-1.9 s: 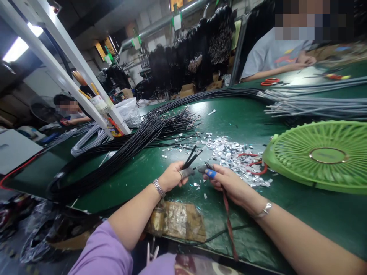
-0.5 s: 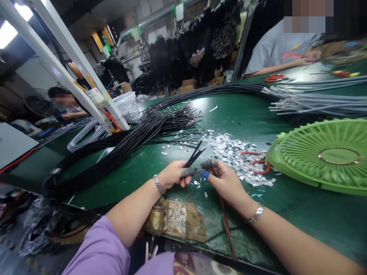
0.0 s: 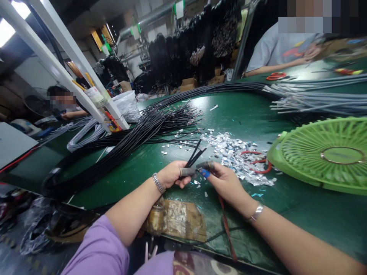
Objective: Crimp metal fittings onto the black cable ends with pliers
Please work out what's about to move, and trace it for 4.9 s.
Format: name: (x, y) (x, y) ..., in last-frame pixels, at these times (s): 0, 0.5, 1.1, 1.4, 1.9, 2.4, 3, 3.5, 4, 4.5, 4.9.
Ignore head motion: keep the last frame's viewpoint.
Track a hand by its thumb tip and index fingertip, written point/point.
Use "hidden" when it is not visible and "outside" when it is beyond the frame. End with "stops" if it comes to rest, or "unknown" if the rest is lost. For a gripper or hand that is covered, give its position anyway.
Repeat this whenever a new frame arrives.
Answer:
small bunch of black cables: (189, 163) (192, 167) (187, 163) (187, 164) (187, 163) (185, 160) (191, 173) (189, 165) (190, 168) (191, 171) (183, 158)
small black pliers with red strap: (213, 173) (208, 175) (207, 175) (208, 174) (208, 174) (209, 175) (213, 175) (218, 177) (218, 172) (216, 174) (222, 168)
left hand: (199, 169)/(193, 174) (199, 174)/(192, 178) (189, 167)/(186, 170) (187, 169)/(188, 169) (190, 169)/(188, 171) (196, 165)/(189, 171) (198, 179)/(189, 180) (200, 174)/(193, 176) (196, 173)/(190, 176) (200, 178)/(192, 180) (194, 163)/(190, 168)
right hand: (198, 170)/(199, 171) (198, 179)/(201, 181) (197, 172)/(194, 175) (197, 171)/(195, 177) (197, 171)/(203, 182) (198, 174)/(199, 179) (201, 172)/(205, 179) (208, 175)/(202, 171) (203, 174)/(204, 169) (207, 181)/(206, 175) (204, 166)/(205, 166)

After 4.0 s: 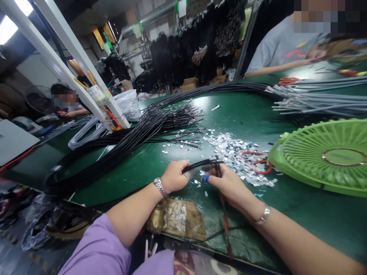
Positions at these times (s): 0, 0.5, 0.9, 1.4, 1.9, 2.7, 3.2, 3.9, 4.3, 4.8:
small bunch of black cables: (190, 167) (192, 171) (184, 157) (190, 162) stops
small black pliers with red strap: (218, 172) (216, 174) (223, 168) (218, 171) (217, 170) (213, 173) (211, 173) (209, 172) (207, 173) (205, 173)
left hand: (196, 172)/(190, 175) (200, 178)/(192, 179) (195, 162)/(190, 167) (201, 169)/(193, 173) (199, 171)/(196, 174) (199, 168)/(191, 171) (197, 166)/(189, 169) (195, 167)/(189, 171) (198, 167)/(190, 171) (199, 167)/(191, 171)
right hand: (203, 174)/(205, 169) (208, 181)/(207, 175) (205, 165)/(206, 166) (200, 168)/(204, 173) (200, 172)/(204, 174) (200, 171)/(198, 165) (204, 171)/(201, 171) (203, 172)/(199, 171) (202, 173)/(198, 173) (200, 173)/(197, 175)

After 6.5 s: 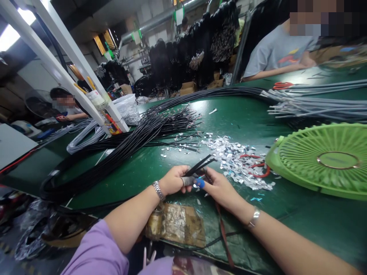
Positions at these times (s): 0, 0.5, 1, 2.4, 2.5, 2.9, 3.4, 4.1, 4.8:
small bunch of black cables: (192, 171) (192, 172) (190, 171) (186, 164) (186, 164) (189, 168) (190, 171) (188, 168) (192, 174)
small black pliers with red strap: (207, 178) (209, 178) (211, 177) (213, 176) (209, 176) (214, 174) (214, 173) (212, 174) (213, 177)
left hand: (202, 181)/(195, 180) (200, 182)/(194, 180) (196, 178)/(195, 178) (196, 171)/(188, 172) (196, 171)/(188, 172) (193, 175)/(191, 176) (198, 179)/(193, 179) (196, 174)/(191, 176) (192, 178)/(189, 180)
right hand: (193, 179)/(194, 176) (195, 178)/(193, 178) (195, 175)/(198, 172) (200, 171)/(198, 173) (198, 171)/(200, 178) (200, 172)/(199, 172) (199, 171)/(205, 177) (200, 172)/(201, 175) (199, 175)/(200, 180)

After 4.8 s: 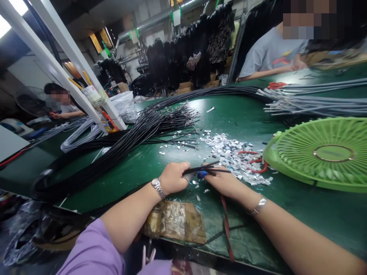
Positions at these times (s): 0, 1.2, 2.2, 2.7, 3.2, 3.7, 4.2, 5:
small black pliers with red strap: (212, 173) (229, 169) (220, 167) (214, 170) (213, 169) (214, 172) (215, 173) (213, 171)
left hand: (191, 175)/(188, 177) (198, 175)/(195, 176) (197, 175)/(192, 174) (197, 173)/(191, 175) (198, 174)/(192, 174) (197, 174)/(191, 175) (197, 176)/(191, 175) (198, 178)/(192, 177)
right hand: (197, 172)/(199, 177) (206, 169)/(215, 175) (201, 165)/(209, 172) (199, 168)/(205, 176) (200, 166)/(202, 172) (197, 173)/(199, 176) (197, 176)/(201, 177) (198, 170)/(199, 176)

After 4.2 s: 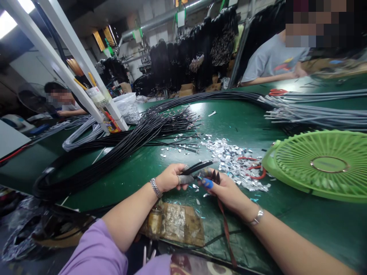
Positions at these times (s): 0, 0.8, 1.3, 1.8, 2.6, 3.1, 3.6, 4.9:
small black pliers with red strap: (216, 179) (213, 176) (208, 179) (207, 180) (215, 170) (219, 174) (216, 173) (214, 178)
right hand: (199, 181)/(201, 182) (200, 175)/(200, 180) (195, 177)/(199, 176) (207, 180)/(204, 179) (205, 168)/(212, 172) (204, 173)/(206, 176) (201, 176)/(208, 179) (200, 176)/(199, 172)

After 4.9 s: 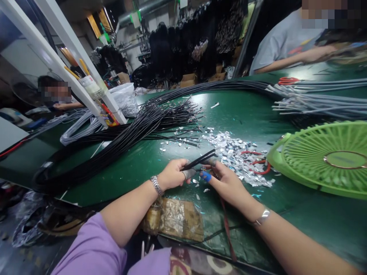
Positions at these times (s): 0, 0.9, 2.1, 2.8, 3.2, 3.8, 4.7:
small black pliers with red strap: (215, 173) (216, 168) (206, 173) (208, 172) (213, 170) (207, 173) (211, 174)
right hand: (200, 172)/(199, 166) (205, 166)/(204, 170) (209, 175)/(201, 172) (208, 172)/(205, 179) (199, 168)/(196, 170) (208, 174)/(201, 172) (207, 175)/(207, 179)

